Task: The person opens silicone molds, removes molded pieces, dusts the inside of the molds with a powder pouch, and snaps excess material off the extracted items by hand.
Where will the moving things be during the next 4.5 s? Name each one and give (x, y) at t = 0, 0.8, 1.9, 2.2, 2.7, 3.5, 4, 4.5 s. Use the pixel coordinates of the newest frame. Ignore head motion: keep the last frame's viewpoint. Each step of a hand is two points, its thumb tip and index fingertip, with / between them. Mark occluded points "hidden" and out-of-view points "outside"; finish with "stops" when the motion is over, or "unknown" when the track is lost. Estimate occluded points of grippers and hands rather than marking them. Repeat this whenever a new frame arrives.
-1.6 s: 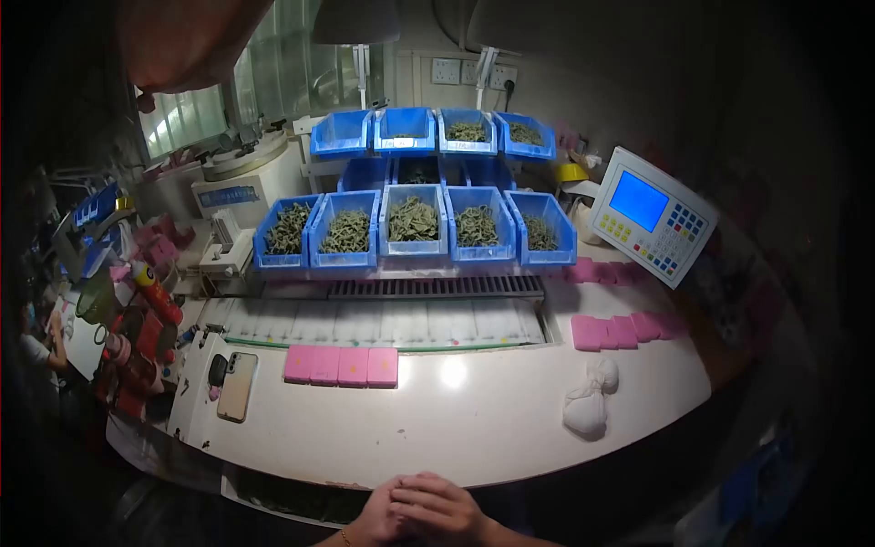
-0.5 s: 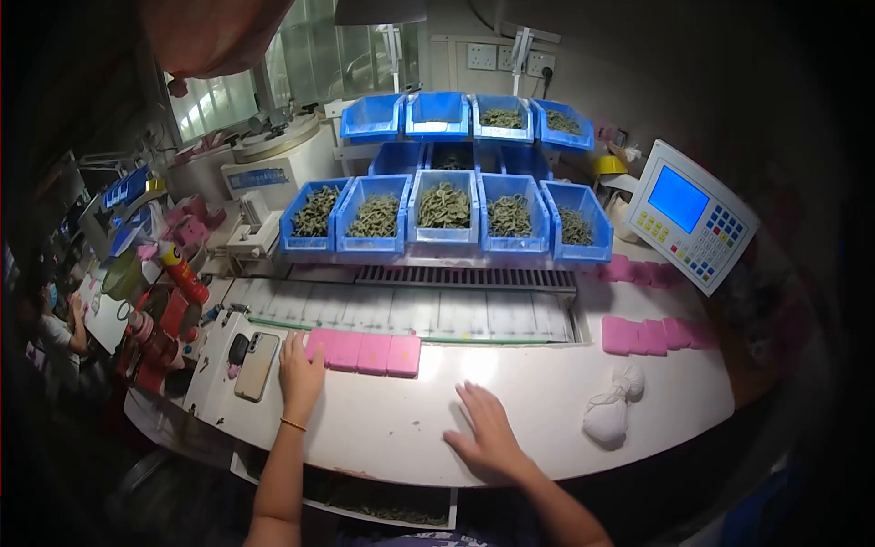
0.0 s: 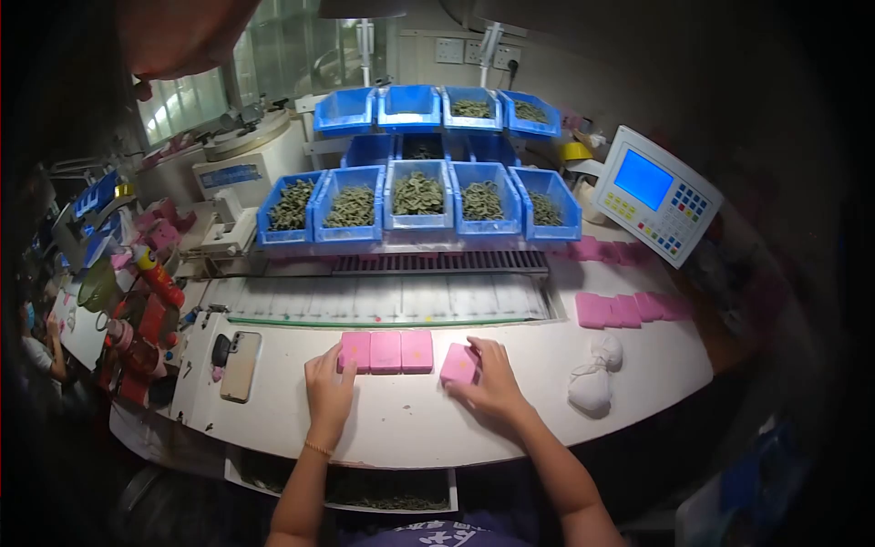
pink silicone mold: (459, 365) (449, 439) (452, 425) (457, 426) (449, 431) (410, 439) (420, 444) (428, 444)
white cloth powder pouch: (592, 382) (592, 382) (592, 382) (592, 382) (592, 382) (592, 382) (601, 384) (456, 431)
small green molded piece: hidden hidden hidden hidden (444, 433) (466, 390) stops
left hand: (354, 367)/(342, 352) (461, 461)/(445, 427) (451, 434)/(435, 443) (454, 434)/(441, 441) (420, 425)/(415, 446) (368, 409)/(416, 415) (391, 403)/(441, 430) (410, 395)/(447, 416)
right hand: (449, 388)/(468, 340) (461, 442)/(446, 426) (458, 445)/(457, 427) (464, 441)/(466, 429) (463, 437)/(467, 430) (433, 472)/(438, 461) (597, 355)/(612, 337) (472, 462)/(453, 445)

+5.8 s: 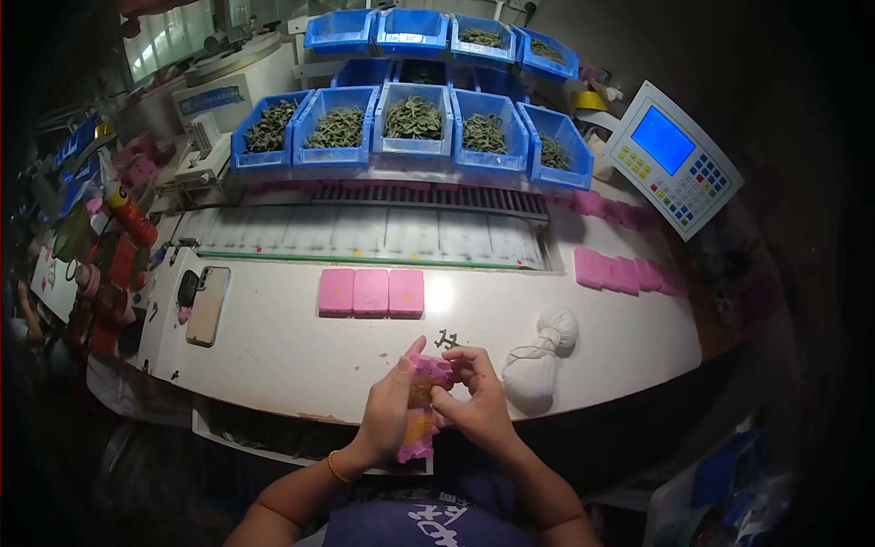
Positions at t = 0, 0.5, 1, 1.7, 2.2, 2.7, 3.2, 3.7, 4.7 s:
pink silicone mold: (421, 406) (424, 406) (423, 405) (427, 409) (450, 405) (429, 404) (338, 352) (314, 221) (252, 211)
left hand: (400, 358)/(425, 345) (410, 363)/(428, 346) (404, 358)/(442, 373) (394, 357)/(435, 368) (428, 399)/(440, 393) (415, 409)/(406, 396) (350, 370)/(336, 335) (322, 234)/(298, 213) (340, 361)/(322, 328)
right hand: (433, 391)/(442, 353) (427, 398)/(434, 360) (433, 401)/(433, 353) (435, 403)/(441, 350) (444, 411)/(439, 385) (435, 412)/(438, 392) (464, 390)/(464, 384) (510, 396)/(510, 392) (543, 266)/(572, 221)

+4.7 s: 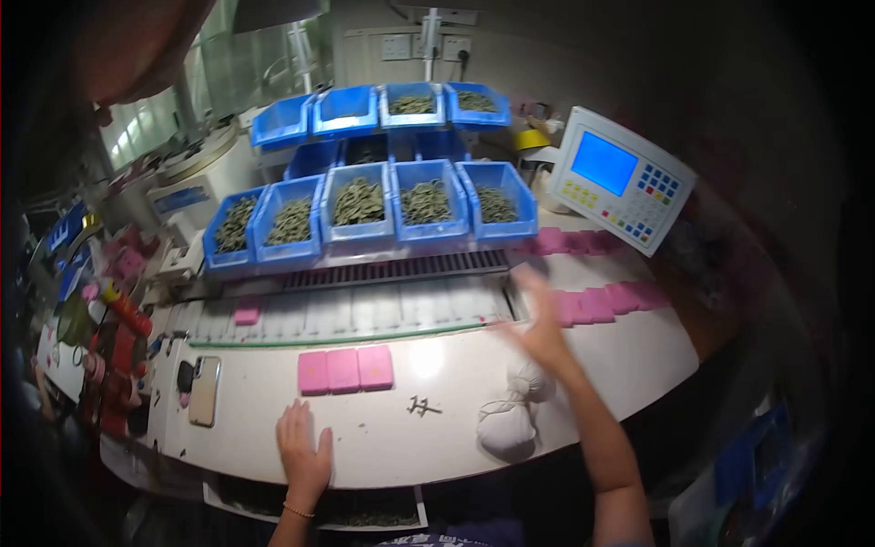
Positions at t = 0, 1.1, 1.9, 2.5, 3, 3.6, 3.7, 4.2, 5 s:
pink silicone mold: (375, 366) (382, 464) (360, 453) hidden hidden hidden hidden (342, 434) (333, 440)
front-to-back row of flat pink molds: (607, 302) (607, 302) (607, 302) (591, 312) (592, 342) (614, 329) (616, 347) (616, 357) (602, 362)
row of flat pink molds: (571, 242) (571, 242) (571, 242) (571, 242) (555, 247) (616, 288) (617, 303) (606, 321) (586, 330)
left hand: (324, 434)/(304, 406) (401, 488)/(375, 460) (338, 429)/(342, 441) (507, 286)/(507, 258) (543, 256)/(535, 229) (595, 318)/(577, 283) (598, 338)/(579, 301) (540, 405)/(537, 363) (382, 519)/(373, 505)
right hand: (493, 324)/(515, 275) (391, 469)/(371, 452) (470, 425)/(466, 415) (620, 258)/(632, 248) (609, 255)/(618, 247) (642, 282)/(652, 277) (645, 297)/(655, 287) (602, 339)/(611, 316) (341, 461)/(347, 419)

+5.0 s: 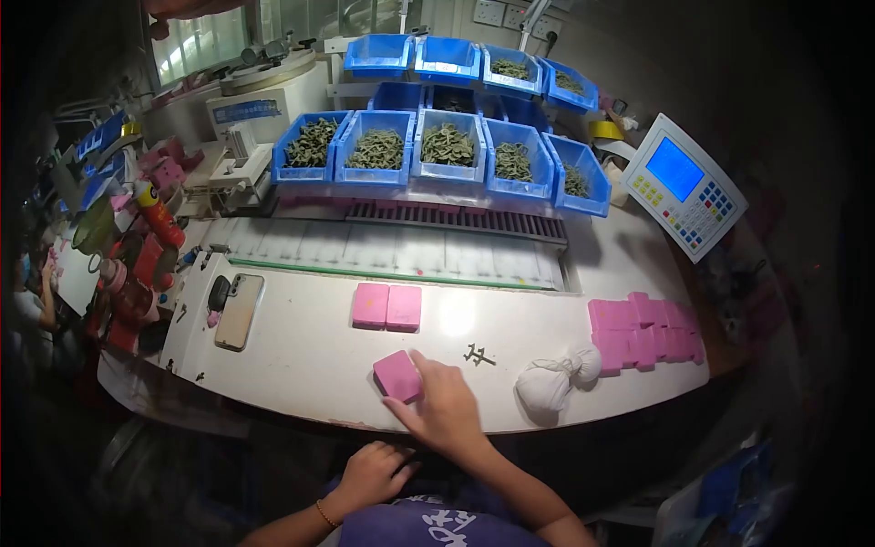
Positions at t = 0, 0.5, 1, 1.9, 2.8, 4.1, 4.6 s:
pink silicone mold: (398, 376) (409, 406) (437, 406) (449, 414) (443, 409) stops
left hand: (417, 469)/(410, 452) (417, 429)/(403, 381) (418, 405)/(407, 366) (452, 429)/(443, 384) (447, 428)/(437, 386) (440, 423)/(432, 380) (433, 416)/(428, 380)
right hand: (397, 401)/(416, 355) (415, 434)/(411, 389) (446, 426)/(443, 414) (461, 416)/(459, 405) (448, 407)/(447, 399) (451, 410)/(448, 405) (447, 419)/(446, 405)

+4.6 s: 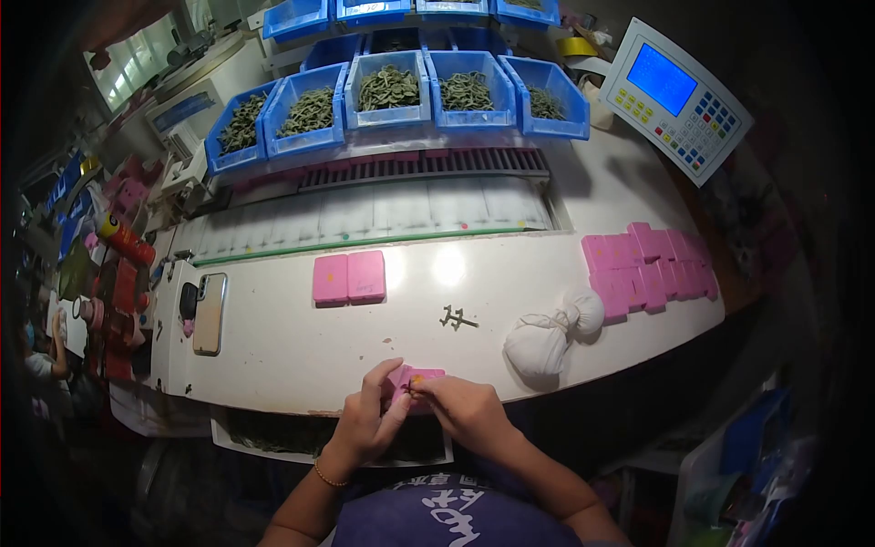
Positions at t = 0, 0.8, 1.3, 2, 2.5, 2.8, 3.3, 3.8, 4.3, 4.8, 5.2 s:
pink silicone mold: (416, 386) (397, 385) (371, 377) (375, 375) (389, 388) (389, 389) (381, 391) (385, 397) (384, 392) (389, 395) (408, 409)
small green molded piece: (413, 390) (422, 350) (422, 350) (422, 350) (422, 350) (422, 350) (422, 350) (422, 350) (422, 350) (422, 350) hidden
left hand: (406, 400)/(393, 360) (380, 388)/(365, 356) (323, 348)/(377, 341) (342, 354)/(372, 332) (374, 380)/(367, 350) (381, 376)/(361, 346) (367, 384)/(353, 351) (381, 391)/(364, 359) (376, 381)/(363, 351) (377, 384)/(370, 352) (387, 366)/(426, 371)
right hand: (424, 400)/(419, 386) (429, 359)/(435, 328) (401, 423)/(399, 376) (416, 410)/(423, 370) (437, 392)/(433, 368) (432, 392)/(423, 369) (437, 383)/(422, 381) (424, 395)/(421, 391) (421, 402)/(409, 399) (425, 410)/(409, 416) (404, 381)/(393, 346)

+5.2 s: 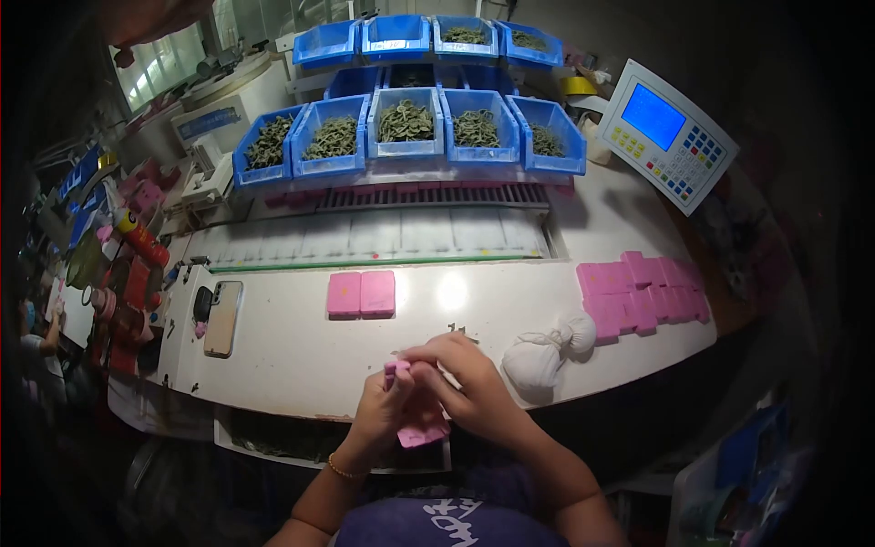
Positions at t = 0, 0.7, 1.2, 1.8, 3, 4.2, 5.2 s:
pink silicone mold: (416, 408) (403, 389) (408, 395) (412, 398) (416, 398) (412, 379) (419, 399)
white cloth powder pouch: (541, 357) (541, 357) (541, 357) (541, 357) (541, 357) (431, 422) (548, 341)
left hand: (399, 367)/(432, 378) (362, 342)/(428, 351) (371, 350)/(430, 361) (376, 353)/(433, 365) (381, 355)/(432, 356) (376, 354)/(423, 357) (393, 351)/(435, 373)
right hand: (414, 380)/(406, 349) (424, 414)/(445, 345) (421, 395)/(431, 326) (421, 396)/(425, 333) (411, 401)/(425, 338) (457, 448)/(428, 425) (537, 360)/(525, 324)

